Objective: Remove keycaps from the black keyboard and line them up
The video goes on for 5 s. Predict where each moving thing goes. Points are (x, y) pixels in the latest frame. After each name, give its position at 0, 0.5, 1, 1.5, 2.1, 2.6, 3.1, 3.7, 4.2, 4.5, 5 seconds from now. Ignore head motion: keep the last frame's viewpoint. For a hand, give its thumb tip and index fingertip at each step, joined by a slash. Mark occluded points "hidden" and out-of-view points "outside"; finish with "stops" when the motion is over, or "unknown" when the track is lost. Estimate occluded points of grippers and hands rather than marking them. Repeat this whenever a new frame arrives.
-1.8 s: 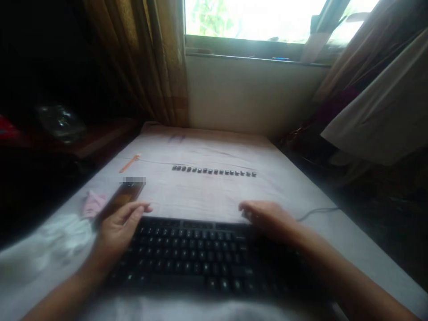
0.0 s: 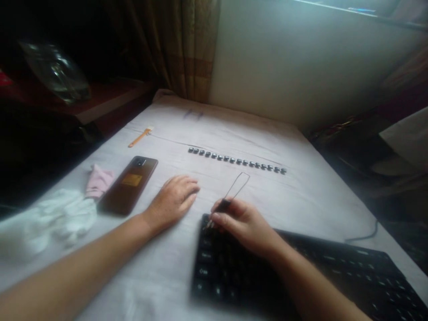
wire keycap puller: (225, 204) (217, 217) (214, 213) (211, 219) (218, 219) (230, 208) (231, 211) (235, 212) (261, 212) outside outside
black keycap: (209, 226) hidden hidden hidden hidden (204, 232) (209, 226) (209, 224) (206, 220) (197, 220) (192, 225)
left hand: (194, 195)/(200, 191) (195, 196)/(201, 192) (192, 210)/(200, 206) (193, 231)/(204, 213) (190, 269)/(207, 212) (194, 276)/(206, 211) (205, 232)/(206, 219) (207, 229)/(209, 221) (206, 224)/(207, 216) (200, 228)/(199, 218) (192, 234)/(193, 222)
right hand: (212, 216)/(212, 216) (210, 224)/(208, 227) (207, 224)/(208, 224) (205, 227)/(206, 229) (211, 230)/(207, 229) (218, 218)/(218, 220) (220, 218)/(219, 220) (220, 217)/(219, 216) (240, 221)/(240, 216) (249, 306)/(245, 318) outside

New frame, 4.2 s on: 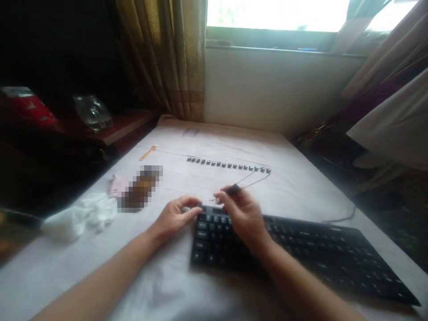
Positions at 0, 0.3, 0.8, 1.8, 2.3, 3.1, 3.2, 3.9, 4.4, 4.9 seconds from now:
wire keycap puller: (233, 189) (241, 253) (246, 263) (273, 160) (278, 158) (285, 155) (283, 155) (280, 156) (317, 151) (337, 153)
black keycap: (200, 206) (193, 205) (189, 209) (185, 163) stops
left hand: (200, 208)/(201, 205) (195, 211)/(195, 206) (190, 216)/(191, 209) (187, 165)/(188, 161) (185, 165)/(187, 160) (184, 164)/(186, 163) (184, 164)/(186, 162) (184, 165)/(187, 162) (190, 166)/(191, 164) (209, 206)/(209, 209)
right hand: (219, 196)/(220, 194) (225, 246)/(218, 245) (229, 258)/(224, 258) (260, 163)/(256, 164) (263, 162)/(260, 163) (270, 157)/(269, 160) (269, 157)/(267, 160) (267, 159)/(264, 162) (297, 151)/(300, 154) (322, 149)/(325, 151)

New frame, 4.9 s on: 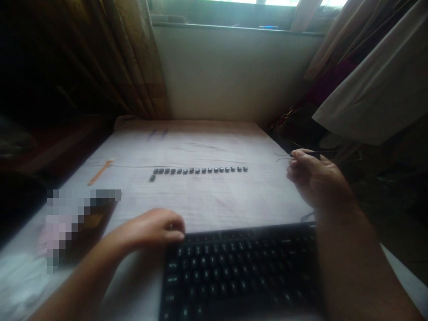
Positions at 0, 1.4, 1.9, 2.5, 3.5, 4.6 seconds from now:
wire keycap puller: (309, 155) (183, 194) (177, 200) (170, 214) (166, 225) (184, 199)
black keycap: hidden hidden hidden hidden (155, 236) (170, 213)
left hand: (180, 238)/(182, 239) (163, 192)/(166, 194) (163, 198)/(168, 193) (163, 205)/(168, 196) (166, 207)/(168, 196) (173, 221)/(174, 215)
right hand: (293, 151)/(297, 154) (169, 199)/(177, 202) (165, 205)/(170, 207) (163, 223)/(162, 225) (160, 230)/(157, 233) (177, 205)/(174, 205)

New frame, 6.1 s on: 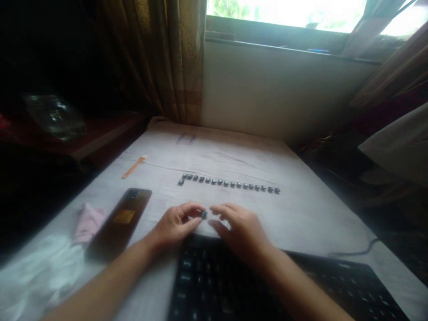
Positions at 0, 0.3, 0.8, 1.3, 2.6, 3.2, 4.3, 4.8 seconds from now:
wire keycap puller: hidden hidden hidden hidden hidden hidden (229, 254) (255, 216)
black keycap: (204, 215) (202, 212) (192, 182) stops
left hand: (200, 220)/(205, 212) (198, 217)/(202, 210) (186, 197)/(186, 203) (187, 198)/(186, 209) (184, 198)/(183, 187) (184, 197)/(183, 185) (182, 199)/(183, 194) (185, 201)/(190, 194)
right hand: (213, 220)/(209, 213) (205, 214)/(204, 213) (193, 184)/(192, 182) (190, 185)/(189, 183) (220, 202)/(213, 203) (228, 225)/(214, 227) (240, 239)/(230, 240) (236, 216)/(243, 224)

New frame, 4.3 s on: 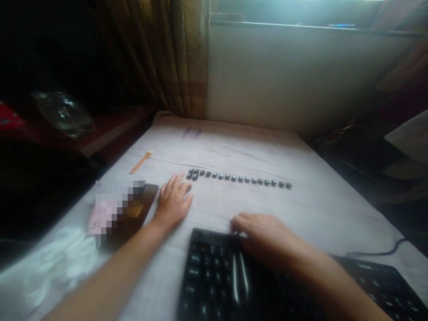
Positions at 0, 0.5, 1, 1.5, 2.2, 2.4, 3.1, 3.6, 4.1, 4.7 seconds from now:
wire keycap puller: (237, 250) (267, 213) (267, 203) (246, 211) (231, 225) (230, 227) (220, 235) (225, 235) (237, 214) (245, 211)
black keycap: hidden hidden hidden hidden (216, 251) (216, 251) (216, 251) (214, 249) (214, 238) (222, 222)
left hand: (189, 194)/(190, 188) (191, 195)/(196, 189) (193, 197)/(197, 189) (194, 197)/(199, 190) (201, 200)/(194, 208) (200, 201)/(195, 207) (200, 201)/(194, 208) (207, 212)/(200, 215) (207, 212)/(199, 215) (217, 225)/(214, 222)
right hand: (249, 235)/(238, 236) (246, 212)/(252, 221) (243, 207)/(240, 217) (230, 218)/(233, 219) (222, 234)/(221, 237) (221, 235)/(219, 238) (213, 243)/(213, 247) (216, 240)/(214, 243) (225, 220)/(224, 229) (233, 212)/(232, 217)

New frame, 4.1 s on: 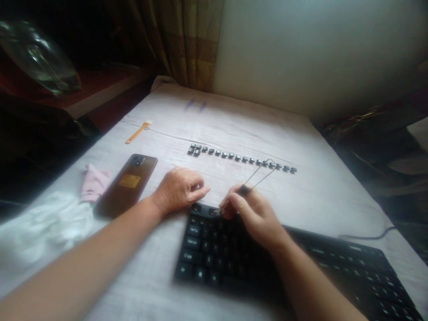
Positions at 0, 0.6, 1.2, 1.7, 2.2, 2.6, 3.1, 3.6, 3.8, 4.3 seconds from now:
wire keycap puller: (243, 191) (252, 188) (248, 192) (231, 211) (234, 216) stops
black keycap: (215, 213) (225, 198) (217, 193) (212, 185) (211, 183) (215, 185) (211, 176) (202, 174) (203, 175) (200, 170)
left hand: (207, 188)/(199, 191) (218, 201)/(214, 198) (216, 200)/(222, 198) (213, 191)/(216, 186) (210, 189)/(216, 183) (212, 191)/(222, 183) (210, 179)/(212, 175) (196, 176)/(199, 171) (197, 178)/(200, 177) (195, 175)/(197, 178)
right hand: (228, 196)/(226, 205) (238, 189)/(235, 194) (233, 192)/(230, 188) (234, 201)/(223, 201) (239, 204)/(228, 205) (218, 190)/(214, 185) (214, 176)/(209, 177) (211, 179)/(204, 174) (204, 179)/(200, 174) (208, 172)/(202, 168)

